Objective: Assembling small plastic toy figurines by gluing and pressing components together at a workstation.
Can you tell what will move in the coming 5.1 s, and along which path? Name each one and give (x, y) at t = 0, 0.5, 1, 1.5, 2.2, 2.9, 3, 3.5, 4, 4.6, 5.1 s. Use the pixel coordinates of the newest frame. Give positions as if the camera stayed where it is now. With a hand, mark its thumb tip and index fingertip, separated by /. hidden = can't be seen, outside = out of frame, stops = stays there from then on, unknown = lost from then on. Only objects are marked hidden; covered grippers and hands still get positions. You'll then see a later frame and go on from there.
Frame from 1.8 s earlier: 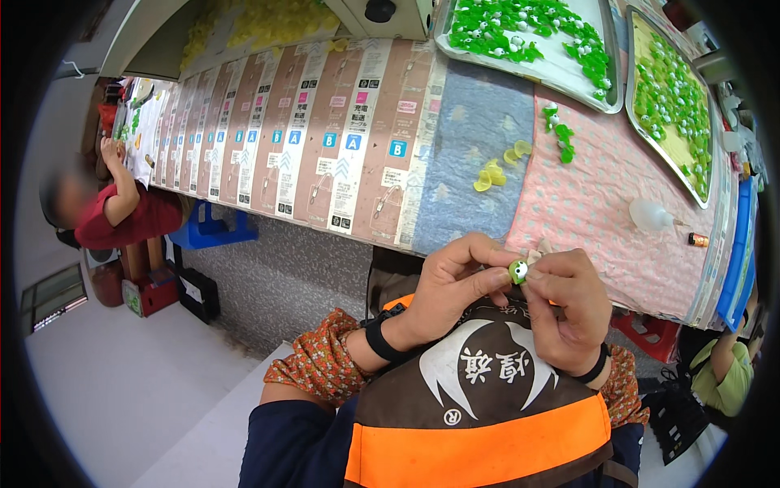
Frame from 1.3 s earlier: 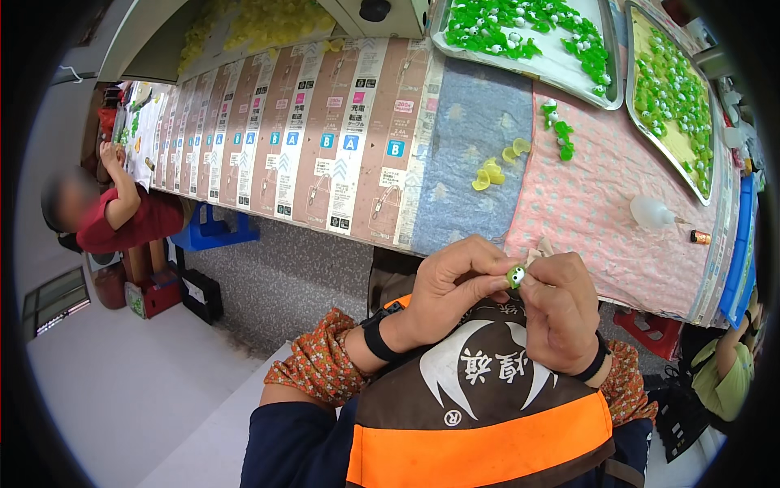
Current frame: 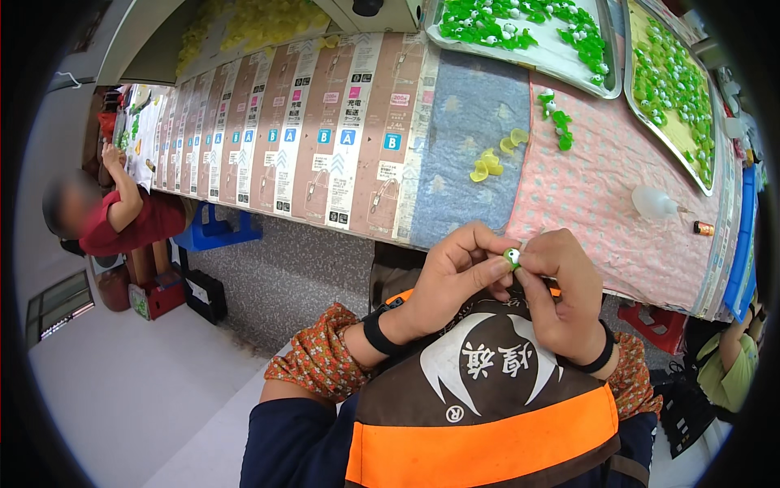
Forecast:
green and white figurine with yellow hood: (512, 259) (510, 255) (513, 250) (512, 259) (513, 271) (516, 276) (516, 275) (516, 274) (514, 274) (515, 263) (512, 256)
left hand: (502, 263)/(510, 251) (492, 240)/(503, 242) (497, 253)/(500, 238) (493, 256)/(493, 250) (497, 267)/(487, 262) (498, 267)/(492, 266) (498, 268)/(492, 267) (498, 268)/(491, 267) (497, 269)/(492, 263) (493, 271)/(496, 247) (493, 268)/(495, 238)
right hand: (529, 271)/(531, 264) (531, 256)/(524, 246) (521, 263)/(523, 248) (520, 272)/(522, 257) (520, 280)/(528, 276) stops

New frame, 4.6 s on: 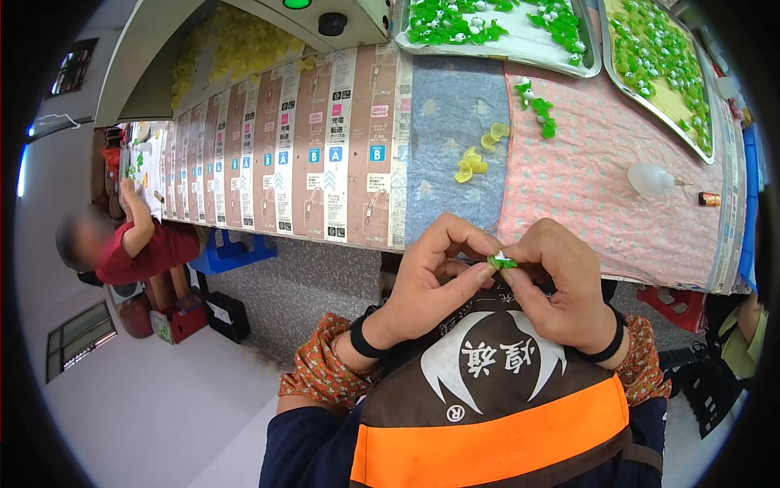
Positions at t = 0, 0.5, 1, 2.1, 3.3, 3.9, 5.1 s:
green and white figurine with yellow hood: (501, 261) (498, 254) (548, 224) (620, 197) stops
white plastic glue bottle: (650, 179) (650, 179) (650, 179) (666, 185) (571, 238) (579, 310) (568, 296)
translucent yellow plastic hood: (500, 131) (500, 131) (500, 131) hidden (507, 243) (500, 240) (500, 243)
left hand: (486, 269)/(487, 246) (487, 267)/(486, 236) (488, 251)/(488, 226) (507, 135)/(496, 129) (496, 248)/(513, 229) (485, 245)/(503, 222) (488, 245)/(509, 232)
right hand: (517, 270)/(517, 260) (516, 266)/(516, 255) (566, 236)/(570, 227) (654, 196)/(661, 168) (547, 248)/(564, 217) (552, 316)/(573, 278) (545, 299)/(563, 268)

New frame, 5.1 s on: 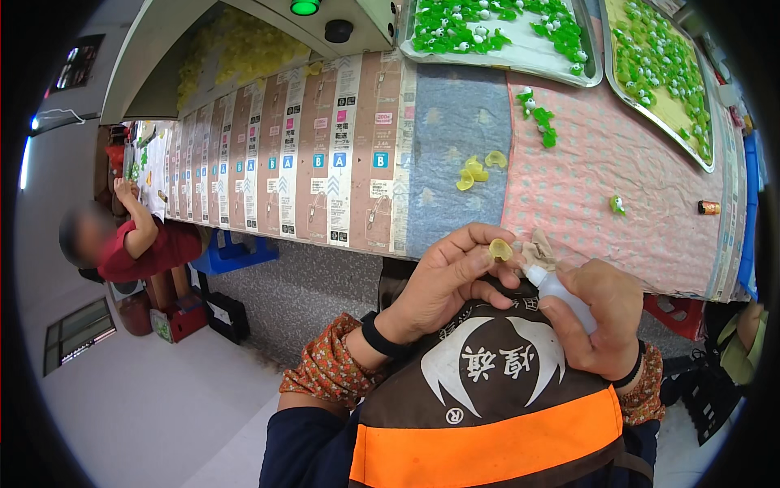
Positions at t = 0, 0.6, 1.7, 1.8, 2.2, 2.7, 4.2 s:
white plastic glue bottle: (564, 303) (566, 303) (560, 303) (555, 303) (550, 300) (548, 298) (664, 192)
translucent yellow plastic hood: (500, 250) (494, 244) (485, 232) (484, 232) (484, 231) (485, 232) (499, 237)
left hand: (487, 252)/(509, 239) (488, 252)/(495, 232) (469, 241)/(492, 216) (470, 243)/(489, 213) (472, 243)/(484, 214) (474, 244)/(482, 216) (484, 242)/(502, 226)
right hand: (542, 306)/(561, 275) (544, 305)/(564, 279) (533, 310)/(554, 276) (530, 308)/(551, 271) (525, 305)/(546, 273) (526, 304)/(548, 264) (691, 205)/(704, 189)

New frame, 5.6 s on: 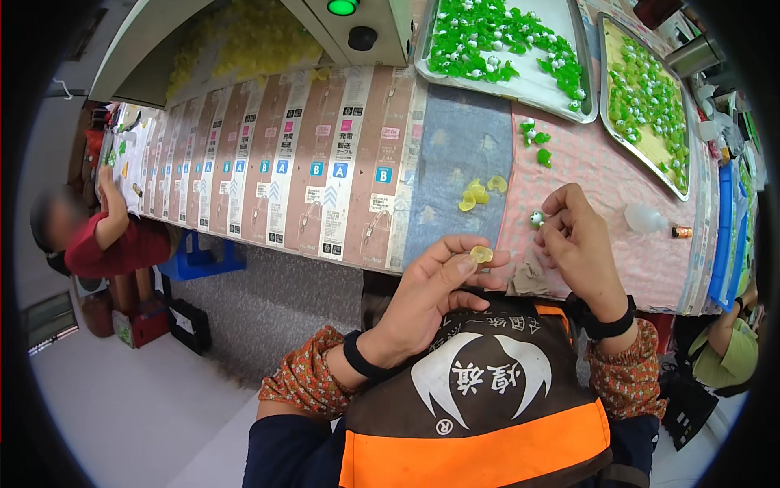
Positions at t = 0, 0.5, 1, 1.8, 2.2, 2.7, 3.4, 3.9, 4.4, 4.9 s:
translucent yellow plastic hood: (481, 255) (479, 255) (484, 257) (498, 274) (498, 273) (497, 272) (494, 274) (494, 282) (493, 280) (489, 267)
green and white figurine: (536, 220) (536, 217) (521, 254) (504, 276) (504, 275) (501, 273) (499, 275) (499, 282) (498, 280) (497, 267)
left hand: (468, 256)/(483, 245) (466, 259)/(480, 245) (474, 265)/(482, 244) (488, 285)/(488, 254) (486, 283)/(490, 260) (482, 285)/(490, 270) (483, 279)/(492, 266) (487, 283)/(491, 276) (485, 280)/(487, 275) (481, 268)/(488, 258)
right hand: (551, 229)/(552, 216) (549, 224)/(553, 216) (533, 262)/(539, 251) (517, 288)/(523, 281) (515, 288)/(522, 282) (512, 286)/(517, 281) (513, 286)/(517, 280) (512, 294)/(513, 287) (512, 289)/(513, 284) (513, 275)/(509, 261)

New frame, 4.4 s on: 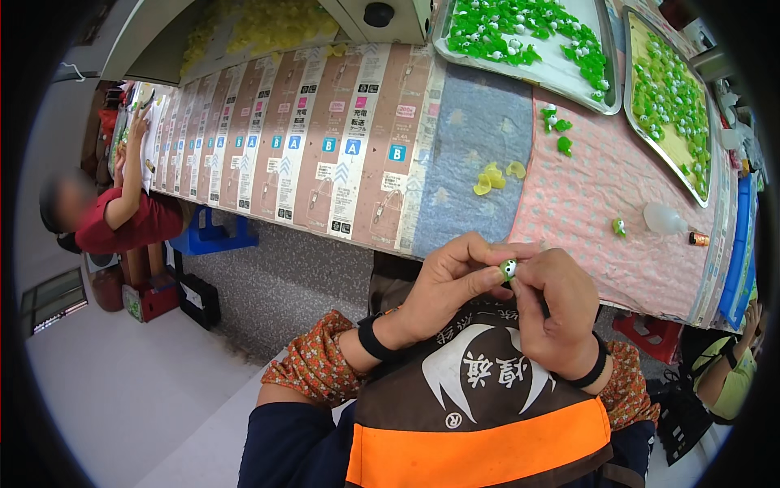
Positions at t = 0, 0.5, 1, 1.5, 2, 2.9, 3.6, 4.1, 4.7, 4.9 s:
translucent yellow plastic hood: (505, 268) (501, 255) (506, 259) (503, 259) (503, 270) (505, 280) (496, 279) stops
green and white figurine: (509, 270) (510, 256) (516, 255) (509, 258) (509, 267) (510, 277) (503, 276) (500, 280) stops
left hand: (497, 269)/(499, 264) (493, 255)/(501, 245) (496, 254)/(503, 240) (496, 257)/(502, 247) (493, 260)/(495, 260) (496, 267)/(493, 270) (489, 275)/(491, 265) (487, 283)/(488, 270) stops
right hand: (524, 280)/(526, 274) (526, 266)/(523, 251) (523, 271)/(527, 254) (523, 272)/(527, 261) (517, 280)/(529, 276) (517, 287)/(529, 287) (519, 287)/(522, 281) (514, 289)/(520, 283) (514, 284)/(517, 275) (514, 285)/(516, 275)

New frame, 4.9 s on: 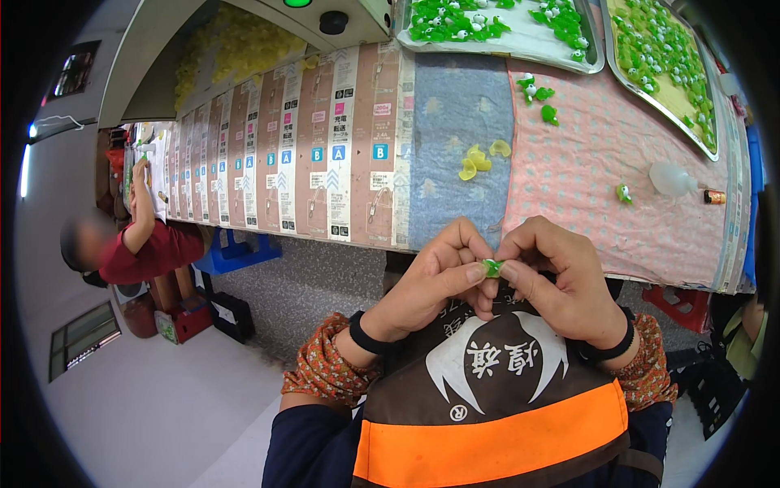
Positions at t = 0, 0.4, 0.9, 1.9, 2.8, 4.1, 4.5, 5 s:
translucent yellow plastic hood: (487, 267) (488, 274) (488, 276) (494, 272) (495, 274) (501, 247) (504, 246) (509, 246)
green and white figurine: (492, 268) (491, 275) (490, 278) (499, 271) (500, 273) (505, 248) (508, 248) (513, 247)
left hand: (482, 264)/(482, 258) (482, 266)/(474, 261) (484, 268)/(473, 262) (485, 266)/(479, 259) (487, 266)/(477, 260) (484, 239)/(495, 235) (489, 246)/(493, 237) (497, 235)/(502, 227)

